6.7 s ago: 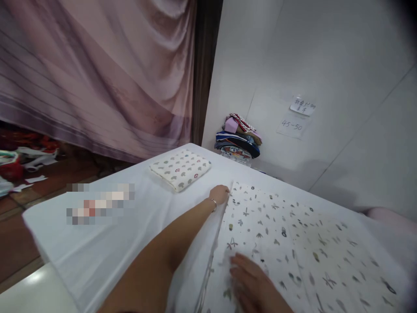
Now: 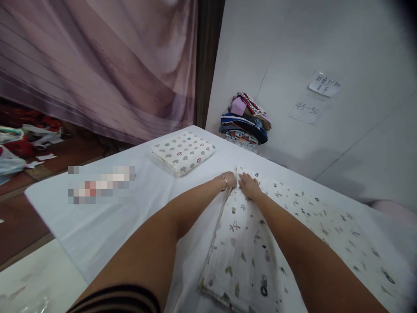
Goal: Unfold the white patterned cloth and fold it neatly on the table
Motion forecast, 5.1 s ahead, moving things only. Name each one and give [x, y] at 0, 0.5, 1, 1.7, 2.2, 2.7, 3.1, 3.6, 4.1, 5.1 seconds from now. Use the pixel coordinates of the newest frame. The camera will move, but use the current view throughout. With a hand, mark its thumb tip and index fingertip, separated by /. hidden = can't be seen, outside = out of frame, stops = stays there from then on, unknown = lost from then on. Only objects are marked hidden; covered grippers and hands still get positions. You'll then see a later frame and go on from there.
white cloth with small scattered prints: [296, 237] [297, 241] [301, 242] [304, 253] [309, 259] [314, 267] [314, 269] [315, 275] [319, 285] [335, 289]
left hand: [233, 188]/[231, 186] [234, 196]/[231, 195] [231, 199]/[227, 199] [227, 211]/[223, 210] unknown
right hand: [240, 181]/[239, 175] [241, 190]/[239, 182] [238, 202]/[235, 193] [234, 213]/[231, 201] [232, 223]/[228, 209] [232, 233]/[226, 220] [229, 242]/[223, 227] [227, 249]/[220, 230] [222, 268]/[217, 245] outside/[206, 299]

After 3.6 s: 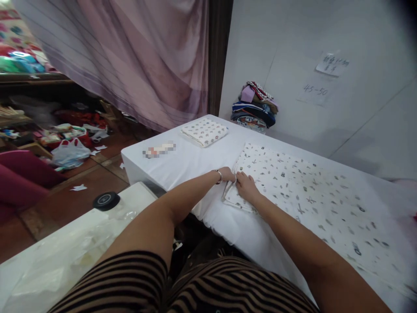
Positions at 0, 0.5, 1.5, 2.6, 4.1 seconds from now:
white cloth with small scattered prints: [295, 193] [295, 194] [303, 192] [301, 189] [287, 177]
left hand: [234, 181]/[228, 180] [232, 184]/[227, 184] [229, 182]/[226, 184] [232, 188]/[226, 188] [240, 151]/[237, 151]
right hand: [238, 183]/[233, 175] [235, 189]/[231, 181] [229, 212]/[226, 198] [240, 207]/[235, 208] [242, 169]/[242, 165]

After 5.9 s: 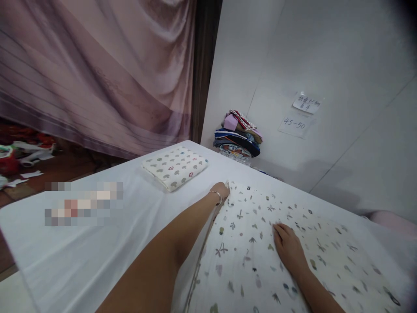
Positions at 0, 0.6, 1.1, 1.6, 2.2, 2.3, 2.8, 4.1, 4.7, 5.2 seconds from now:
white cloth with small scattered prints: [285, 256] [284, 251] [282, 251] [280, 249] [279, 248] [280, 248] [279, 247] [279, 248] [305, 270] [318, 301]
left hand: [228, 191]/[224, 191] [230, 183]/[226, 184] [231, 181]/[228, 179] [228, 181]/[227, 176] [228, 178]/[229, 173] [229, 179]/[231, 173] [229, 181]/[231, 173] [226, 180]/[228, 176] [228, 222]/[231, 216] [204, 292]/[210, 271]
right hand: [276, 233]/[272, 227] [272, 206]/[272, 200] [271, 200]/[273, 196] stops

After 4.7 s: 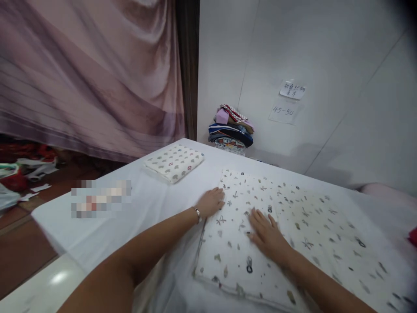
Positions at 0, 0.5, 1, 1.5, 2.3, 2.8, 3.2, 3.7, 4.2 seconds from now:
white cloth with small scattered prints: [287, 228] [291, 243] [305, 258] [305, 252] [302, 250] [300, 248] [285, 238] [283, 233] [281, 236]
left hand: [224, 202]/[227, 197] [207, 250]/[211, 237] [192, 289]/[194, 285] [192, 288]/[195, 285] [198, 267]/[195, 268] [198, 259]/[199, 249] [198, 254]/[199, 245] unknown
right hand: [250, 232]/[248, 214] [235, 273]/[234, 244] [222, 299]/[218, 288] [208, 281]/[209, 283] [208, 283]/[203, 277] [211, 292]/[201, 279] [203, 276]/[202, 264] [252, 287]/[246, 275] outside/[296, 303]

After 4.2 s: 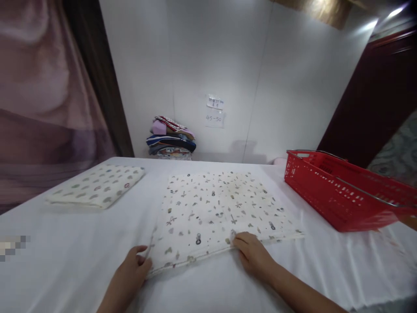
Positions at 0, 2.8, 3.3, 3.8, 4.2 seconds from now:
white cloth with small scattered prints: [216, 208] [244, 195] [257, 200] [255, 202] [254, 204]
right hand: [240, 250]/[231, 244] [272, 211]/[270, 211] [296, 215]/[298, 220] [297, 217]/[297, 221] [298, 225]/[296, 225]

